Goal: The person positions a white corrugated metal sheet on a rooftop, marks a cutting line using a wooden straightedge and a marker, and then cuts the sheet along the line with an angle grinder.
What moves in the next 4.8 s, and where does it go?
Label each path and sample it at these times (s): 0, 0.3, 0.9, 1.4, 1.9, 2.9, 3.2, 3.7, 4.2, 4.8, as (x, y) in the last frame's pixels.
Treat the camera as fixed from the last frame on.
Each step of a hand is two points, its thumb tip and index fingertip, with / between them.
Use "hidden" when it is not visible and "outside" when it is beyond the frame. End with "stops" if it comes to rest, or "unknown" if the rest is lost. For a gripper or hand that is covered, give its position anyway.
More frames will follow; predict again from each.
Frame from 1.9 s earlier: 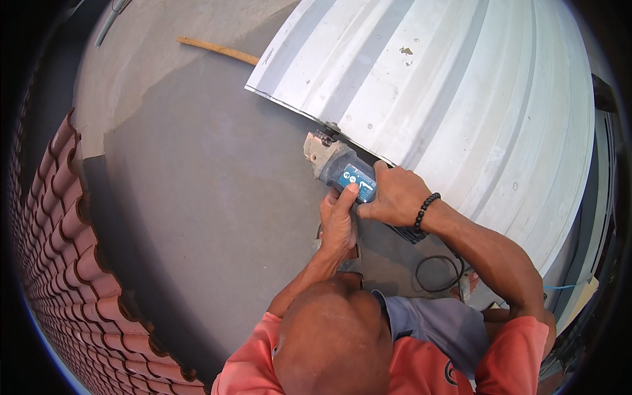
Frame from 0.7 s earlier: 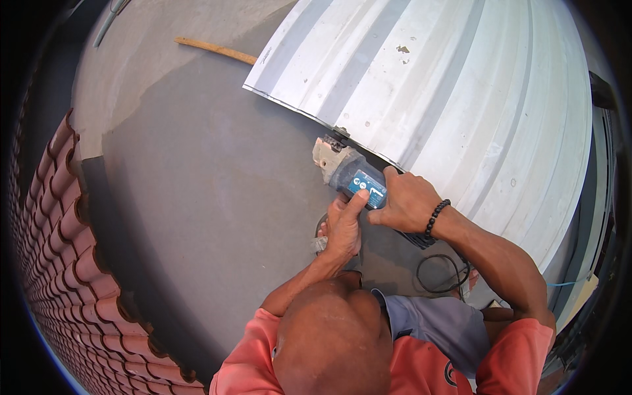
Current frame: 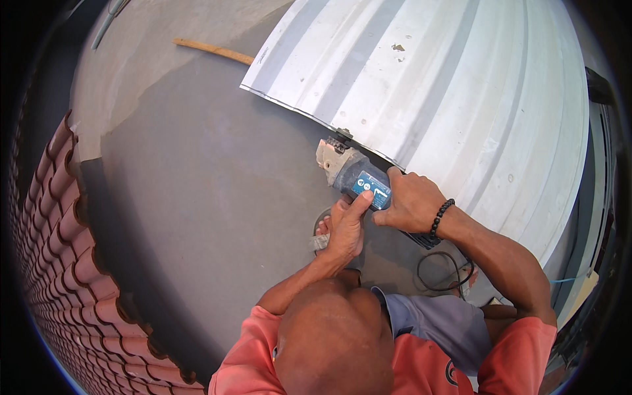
blue corded angle grinder: (358, 178) (361, 179) (365, 182) (368, 183) (371, 185) (375, 187) (376, 188) (381, 190) stops
left hand: (367, 192)/(371, 184) (370, 195)/(373, 186) (373, 196)/(378, 188) (378, 199)/(381, 189) (382, 201)/(385, 193) (384, 205)/(387, 194) (387, 206)/(390, 195) stops
right hand: (382, 218)/(399, 189) (385, 221)/(402, 192) (388, 223)/(406, 194) (392, 226)/(410, 194) (394, 228)/(413, 197) (398, 230)/(417, 202) (400, 231)/(418, 204) stops

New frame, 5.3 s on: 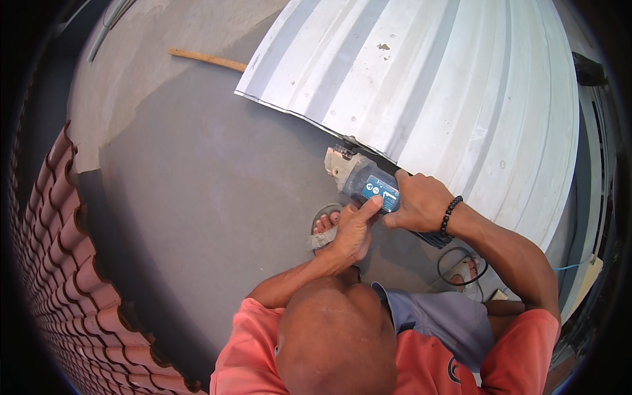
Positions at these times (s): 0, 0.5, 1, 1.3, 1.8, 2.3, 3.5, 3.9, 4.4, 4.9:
blue corded angle grinder: (367, 182) (369, 184) (378, 188) (379, 188) (379, 196) (387, 156) (261, 120) (229, 116) (238, 113) (240, 114)
left hand: (378, 197)/(382, 190) (381, 201)/(384, 191) (389, 204)/(393, 196) (389, 205)/(392, 195) (392, 228)/(396, 211) (310, 117)/(313, 120) (256, 140)/(270, 132) (232, 128)/(243, 128) (239, 125)/(251, 124) (242, 126)/(254, 125)
right hand: (393, 221)/(409, 193) (394, 224)/(411, 194) (402, 230)/(419, 198) (402, 230)/(419, 198) (405, 236)/(423, 205) (407, 205)/(426, 167) (280, 153)/(302, 124) (243, 142)/(265, 120) (251, 139)/(272, 119) (252, 137)/(271, 123)

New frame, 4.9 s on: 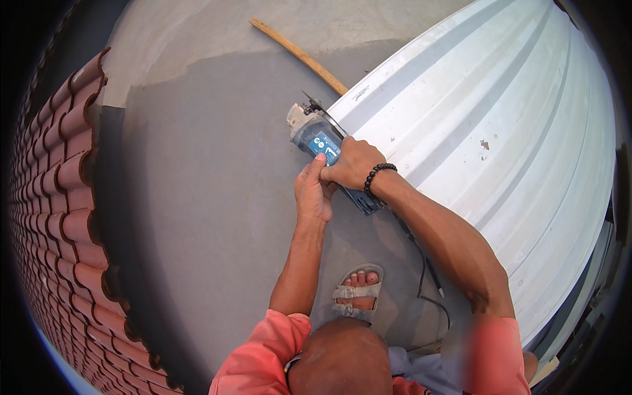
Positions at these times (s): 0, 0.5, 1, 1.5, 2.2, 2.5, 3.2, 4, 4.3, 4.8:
blue corded angle grinder: (320, 139) (327, 148) (336, 158) (343, 166) (348, 171) (350, 172) (358, 182) (364, 192) (368, 199) (341, 229)
left hand: (318, 155)/(328, 157) (328, 164)/(335, 166) (338, 174)/(344, 177) (344, 181)/(349, 185) (347, 188)/(356, 186) (350, 191)/(358, 189) (357, 198)/(363, 202) (362, 209)/(372, 208) (368, 217)/(375, 215) (343, 240)/(353, 228)
right hand: (327, 176)/(348, 164) (336, 189)/(360, 172) (345, 200)/(370, 183) (352, 207)/(374, 194) (358, 214)/(380, 197) (359, 214)/(381, 201) (365, 225)/(385, 213) (372, 234)/(392, 222) (375, 240)/(399, 222) (361, 269)/(377, 241)

